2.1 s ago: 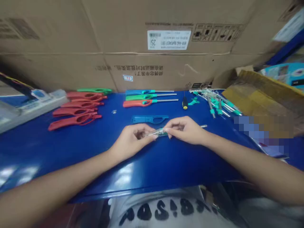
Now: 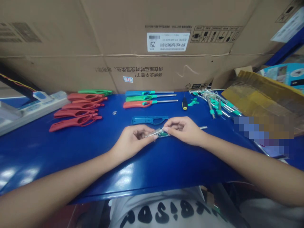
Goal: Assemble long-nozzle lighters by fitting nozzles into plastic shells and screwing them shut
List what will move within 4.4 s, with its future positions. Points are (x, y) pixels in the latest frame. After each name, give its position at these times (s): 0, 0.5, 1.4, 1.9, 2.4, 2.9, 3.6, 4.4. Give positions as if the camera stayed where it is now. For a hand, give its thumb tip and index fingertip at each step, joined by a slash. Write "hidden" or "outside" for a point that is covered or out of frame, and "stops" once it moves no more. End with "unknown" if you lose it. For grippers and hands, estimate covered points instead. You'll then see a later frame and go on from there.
left hand: (158, 138)/(156, 135) (151, 140)/(152, 136) (150, 135)/(150, 134) (149, 139)/(153, 136) (150, 137)/(152, 136) (149, 137)/(151, 136) (148, 137)/(151, 136) (153, 145)/(162, 136)
right hand: (162, 131)/(164, 131) (165, 124)/(164, 125) (164, 126)/(163, 126) (169, 125)/(163, 126) (166, 143)/(155, 134) (167, 144)/(155, 135) (172, 133)/(164, 131) (170, 134)/(169, 135)

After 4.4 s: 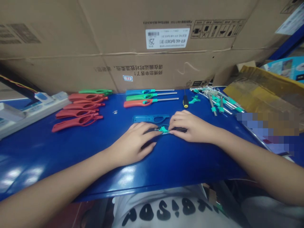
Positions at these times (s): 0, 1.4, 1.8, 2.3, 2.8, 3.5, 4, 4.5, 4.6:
blue lighter body with metal nozzle: (162, 131) (161, 132) (161, 134) (161, 134) (160, 133) (161, 127) (159, 138) (160, 131) (160, 131)
blue plastic shell half: (150, 118) (157, 121) (159, 128) (159, 130) (159, 131) (160, 125) (158, 135) (159, 129) (160, 129)
left hand: (154, 143)/(163, 134) (148, 129)/(154, 118) (152, 136)/(153, 127) (152, 138)/(153, 129) (148, 137)/(153, 127) (149, 131)/(152, 126) (156, 145)/(153, 137) (152, 140)/(149, 135) (152, 139)/(150, 134)
right hand: (171, 132)/(170, 133) (171, 115)/(172, 117) (169, 131)/(165, 122) (169, 134)/(167, 126) (169, 134)/(165, 126) (168, 128)/(169, 125) (168, 141)/(160, 133) (174, 130)/(169, 127) (174, 129)/(170, 127)

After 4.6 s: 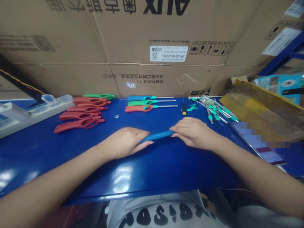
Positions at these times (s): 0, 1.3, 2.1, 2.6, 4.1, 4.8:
black and yellow screwdriver: (183, 108) (183, 108) (183, 108) (185, 112) (125, 111) (129, 109)
left hand: (152, 143)/(150, 138) (148, 137)/(150, 129) (150, 140)/(150, 135) (146, 140)/(148, 130) (152, 145)/(156, 133) (153, 145)/(155, 134)
right hand: (173, 135)/(169, 133) (173, 132)/(171, 129) (169, 136)/(168, 135) (177, 115)/(181, 118) (128, 113)/(124, 110) (130, 110)/(129, 107)

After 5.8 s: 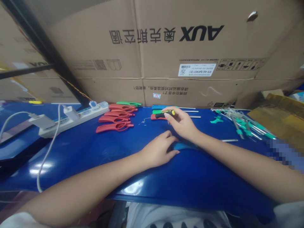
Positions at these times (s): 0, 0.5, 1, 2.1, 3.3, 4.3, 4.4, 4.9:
blue lighter body with metal nozzle: (182, 146) (191, 147) (194, 147) (197, 146) (187, 148) (190, 148) stops
blue plastic shell half: (181, 145) (190, 146) (193, 145) (196, 144) (186, 148) (189, 147) stops
black and yellow screwdriver: (165, 114) (195, 113) (207, 119) (210, 123) (207, 133) (207, 126) stops
small silver screw: (144, 120) (167, 127) (181, 138) (184, 145) (190, 157) hidden hidden hidden
left hand: (179, 152)/(180, 142) (185, 157)/(186, 143) (185, 147)/(183, 136) (185, 149)/(184, 150) (189, 163)/(189, 164) (184, 156)/(187, 143) (184, 156)/(187, 143) (185, 156)/(185, 148)
right hand: (165, 115)/(163, 112) (207, 98)/(198, 110) (224, 101)/(209, 116) (217, 108)/(207, 116) (198, 141)/(194, 115) (196, 135)/(199, 114) (196, 135)/(198, 115) (196, 136)/(197, 116)

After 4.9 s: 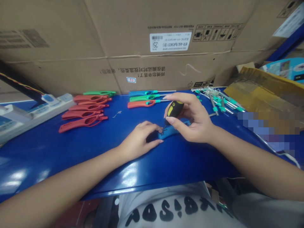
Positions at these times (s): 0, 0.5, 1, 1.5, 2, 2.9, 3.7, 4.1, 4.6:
right hand: (168, 122)/(165, 99) (164, 126)/(164, 102) (169, 118)/(163, 93) (171, 117)/(159, 93) (168, 119)/(163, 102) (168, 117)/(160, 100) (169, 116)/(162, 102) (169, 113)/(161, 101) (174, 109)/(156, 99)

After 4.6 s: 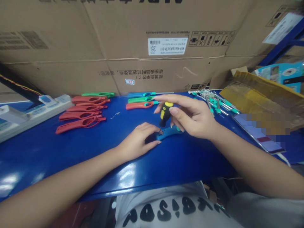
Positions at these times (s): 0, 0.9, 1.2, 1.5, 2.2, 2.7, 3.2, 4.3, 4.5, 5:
right hand: (170, 110)/(154, 101) (165, 121)/(155, 105) (164, 118)/(157, 106) (164, 121)/(153, 108) (163, 120)/(155, 109) (172, 116)/(153, 106) (165, 121)/(153, 109) (164, 120)/(155, 109) (170, 112)/(154, 104) (166, 113)/(154, 103)

